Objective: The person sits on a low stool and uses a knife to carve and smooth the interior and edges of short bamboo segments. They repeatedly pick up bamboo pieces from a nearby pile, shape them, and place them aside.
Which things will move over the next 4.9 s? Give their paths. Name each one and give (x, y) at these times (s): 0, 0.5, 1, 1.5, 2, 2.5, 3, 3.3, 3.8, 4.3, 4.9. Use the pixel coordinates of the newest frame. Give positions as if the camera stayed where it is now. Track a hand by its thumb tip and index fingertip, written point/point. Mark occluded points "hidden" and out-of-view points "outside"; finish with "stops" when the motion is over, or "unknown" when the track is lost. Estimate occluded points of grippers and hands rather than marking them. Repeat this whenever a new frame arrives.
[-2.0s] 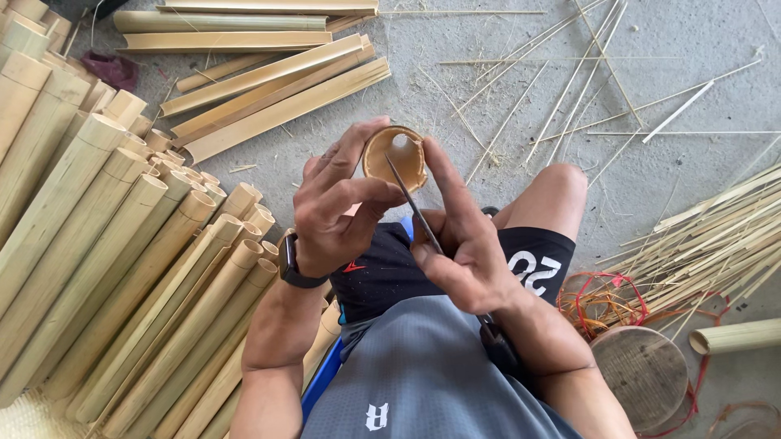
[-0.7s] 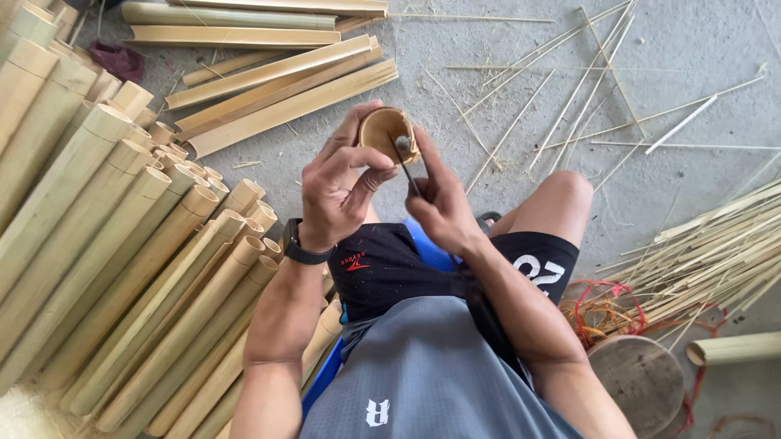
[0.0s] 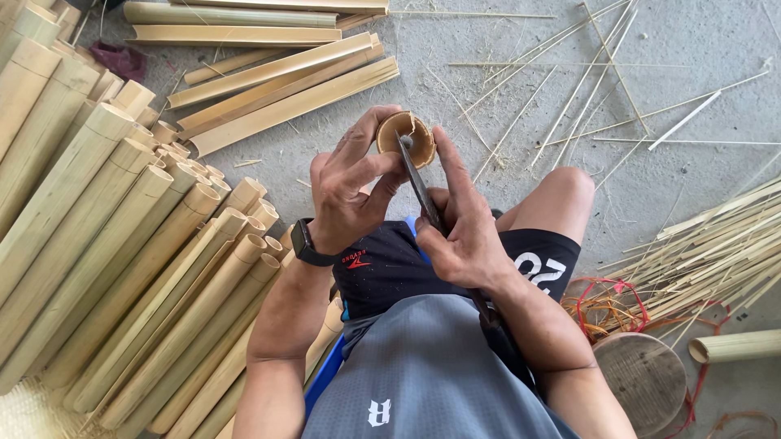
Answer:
bamboo tube with jagged split rim: (405, 141) (400, 137) (403, 136) (400, 151) (390, 135) (400, 143) (399, 138) stops
left hand: (413, 172)/(400, 160) (411, 165)/(397, 155) (412, 166)/(399, 154) (413, 184)/(399, 173) (396, 167)/(389, 155) (412, 169)/(396, 158) (407, 169)/(394, 154) stops
right hand: (433, 230)/(451, 133) (418, 204)/(433, 115) (431, 224)/(447, 127) (427, 244)/(443, 136) (425, 220)/(431, 133) (425, 227)/(445, 130) (417, 195)/(427, 119) (435, 227)/(442, 135) (424, 229)/(443, 127) (423, 202)/(426, 132) (424, 228)/(443, 130)

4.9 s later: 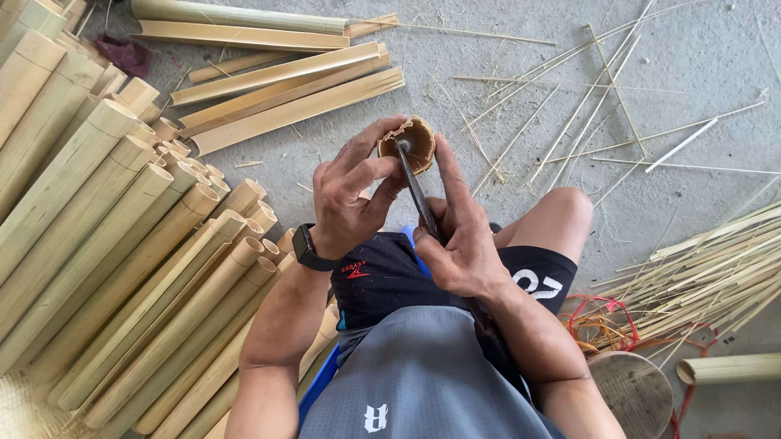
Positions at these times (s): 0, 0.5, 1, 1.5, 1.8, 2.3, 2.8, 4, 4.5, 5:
long dark knife: (444, 249) (454, 260) (459, 241) (446, 242) (460, 256) (459, 242) (453, 247) (451, 246) (470, 260) (489, 276)
bamboo tube with jagged split rim: (406, 145) (412, 154) (412, 137) (413, 143) (419, 150) (413, 136) (419, 147) (417, 153) (431, 135) (445, 133)
left hand: (412, 176)/(397, 167) (420, 185)/(403, 179) (412, 173)/(404, 164) (413, 172)/(403, 163) (422, 184)/(410, 179) (416, 173)/(409, 162) (420, 177)/(411, 168) (426, 178)/(414, 168) (418, 166)/(416, 160) (480, 203)/(494, 202)
right hand: (429, 237)/(451, 141) (438, 248)/(453, 144) (439, 229)/(450, 149) (432, 232)/(453, 135) (441, 243)/(454, 131) (442, 230)/(453, 145) (438, 239)/(457, 135) (434, 238)/(456, 141) (433, 197)/(434, 139) (448, 195)/(447, 152)

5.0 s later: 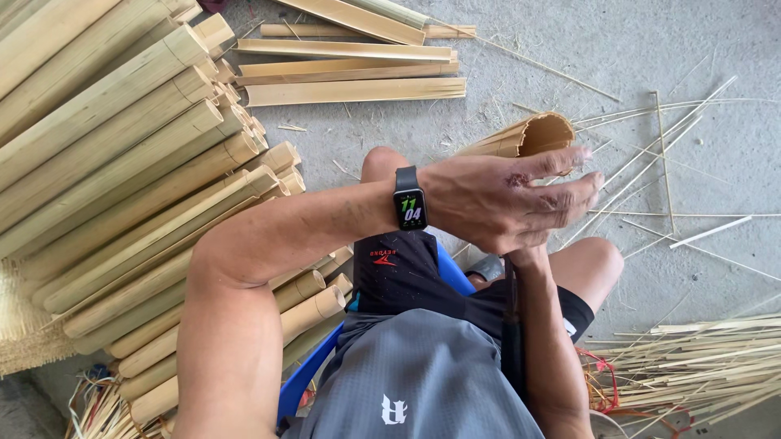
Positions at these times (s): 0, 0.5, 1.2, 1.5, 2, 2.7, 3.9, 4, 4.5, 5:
long dark knife: (510, 293) (506, 287) (508, 251) (509, 251) (508, 250) (502, 264) (498, 262) (490, 267) (529, 278) (512, 284)
bamboo tube with jagged split rim: (519, 141) (586, 159) (585, 134) (588, 134) (586, 136) (567, 134) (572, 127) (578, 126) (488, 87) (317, 37)
left hand: (533, 216)/(548, 219) (518, 187)/(514, 168) (503, 173)/(502, 155) (501, 176)/(503, 158) (494, 182)/(499, 157) (486, 172)/(483, 154) (499, 169)/(499, 150) (499, 163)/(499, 141) (476, 82)/(453, 60) (468, 101)/(459, 47)
right hand: (491, 205)/(500, 163) (486, 205)/(503, 155) (496, 231)/(546, 149) (499, 232)/(548, 147) (494, 228)/(539, 144) (488, 228)/(513, 151) (476, 207)/(509, 138) (467, 194)/(496, 132) (507, 242)/(538, 176) (495, 241)/(509, 194)

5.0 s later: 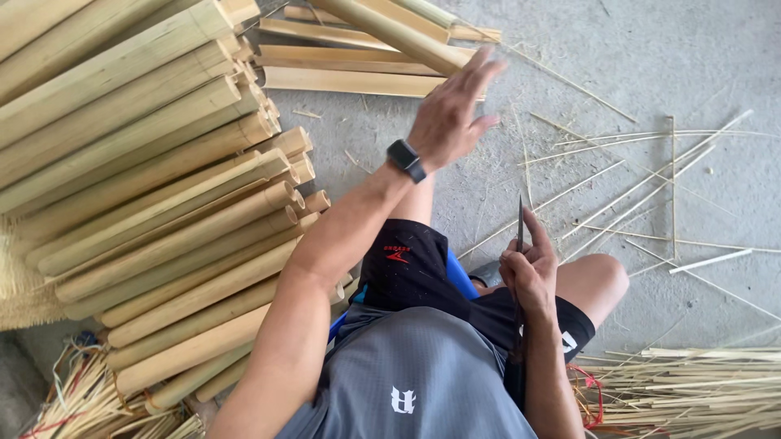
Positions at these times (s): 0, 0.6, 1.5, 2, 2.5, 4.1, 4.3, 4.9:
long dark knife: (519, 299) (509, 297) (508, 304) (544, 317) (566, 297) (575, 304) (579, 306) (538, 280)
bamboo tube with jagged split rim: (390, 30) (518, 79) stops
tan bamboo tube with lengthwise crack: (174, 244) (170, 222) (297, 106) (581, 105) (677, 203) hidden (642, 168) (635, 200)
left hand: (501, 111)/(504, 56) (295, 197)/(280, 169) (359, 121)/(345, 49) (509, 64)/(520, 30) (549, 178)/(585, 96) unknown
right hand: (508, 254)/(526, 209) (494, 250)/(503, 217) (496, 258)/(500, 227) (541, 268)/(542, 226) (554, 261)/(608, 185) (577, 249)/(595, 195) (582, 259)/(605, 201) (529, 248)/(607, 180)

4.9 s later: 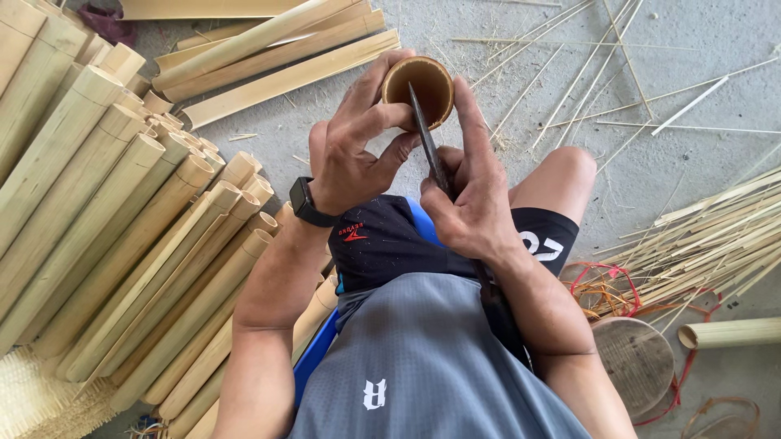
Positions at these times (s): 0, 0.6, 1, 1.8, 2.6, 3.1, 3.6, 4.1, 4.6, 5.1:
tan bamboo tube with lengthwise crack: (416, 100) (416, 98) (419, 82) (423, 100) (407, 94) (419, 104) (412, 97) (413, 102) (418, 114) (415, 92)
left hand: (429, 134)/(417, 110) (427, 135)/(416, 115) (426, 129)/(414, 115) (433, 140)/(423, 121) (416, 136)/(408, 120) (428, 140)/(420, 120) (422, 133)/(412, 119) (423, 141)/(414, 122) (423, 146)/(413, 131) (416, 132)/(411, 119)
right hand: (436, 185)/(473, 83) (432, 188)/(466, 82) (438, 177)/(462, 77) (445, 189)/(478, 86) (435, 177)/(449, 91) (438, 193)/(472, 90) (419, 166)/(441, 69) (436, 195)/(462, 89) (434, 192)/(464, 76) (427, 166)/(446, 78)

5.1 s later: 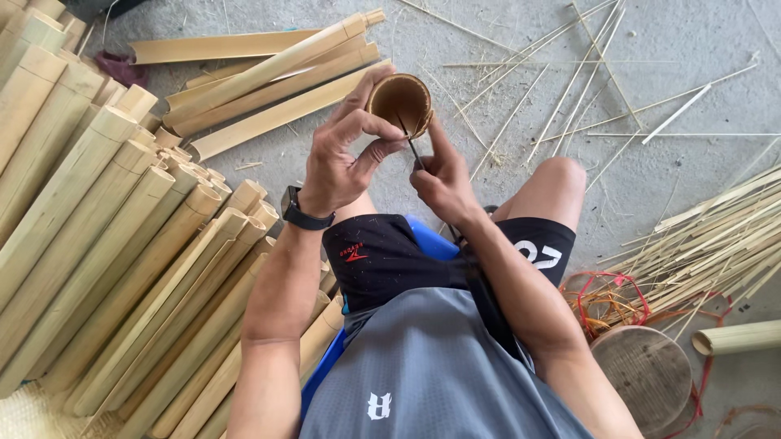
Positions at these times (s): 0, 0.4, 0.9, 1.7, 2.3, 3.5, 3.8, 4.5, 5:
tan bamboo tube with lengthwise crack: (399, 110) (393, 119) (397, 116) (394, 122) (391, 125) (391, 113) (390, 116) (394, 134) (393, 112)
left hand: (403, 146)/(396, 134) (399, 155)/(391, 139) (402, 151)/(394, 142) (404, 156)/(391, 143) (405, 162)/(395, 150) (402, 154)/(391, 142) (398, 152)/(390, 141) (401, 171)/(397, 161) (401, 158)/(387, 145)
right hand: (416, 177)/(429, 96) (424, 199)/(436, 108) (421, 201)/(442, 91) (420, 201)/(438, 106) (411, 208)/(426, 111) (413, 193)/(419, 111) (422, 194)/(430, 117) (417, 220)/(432, 107) (413, 197)/(425, 106)

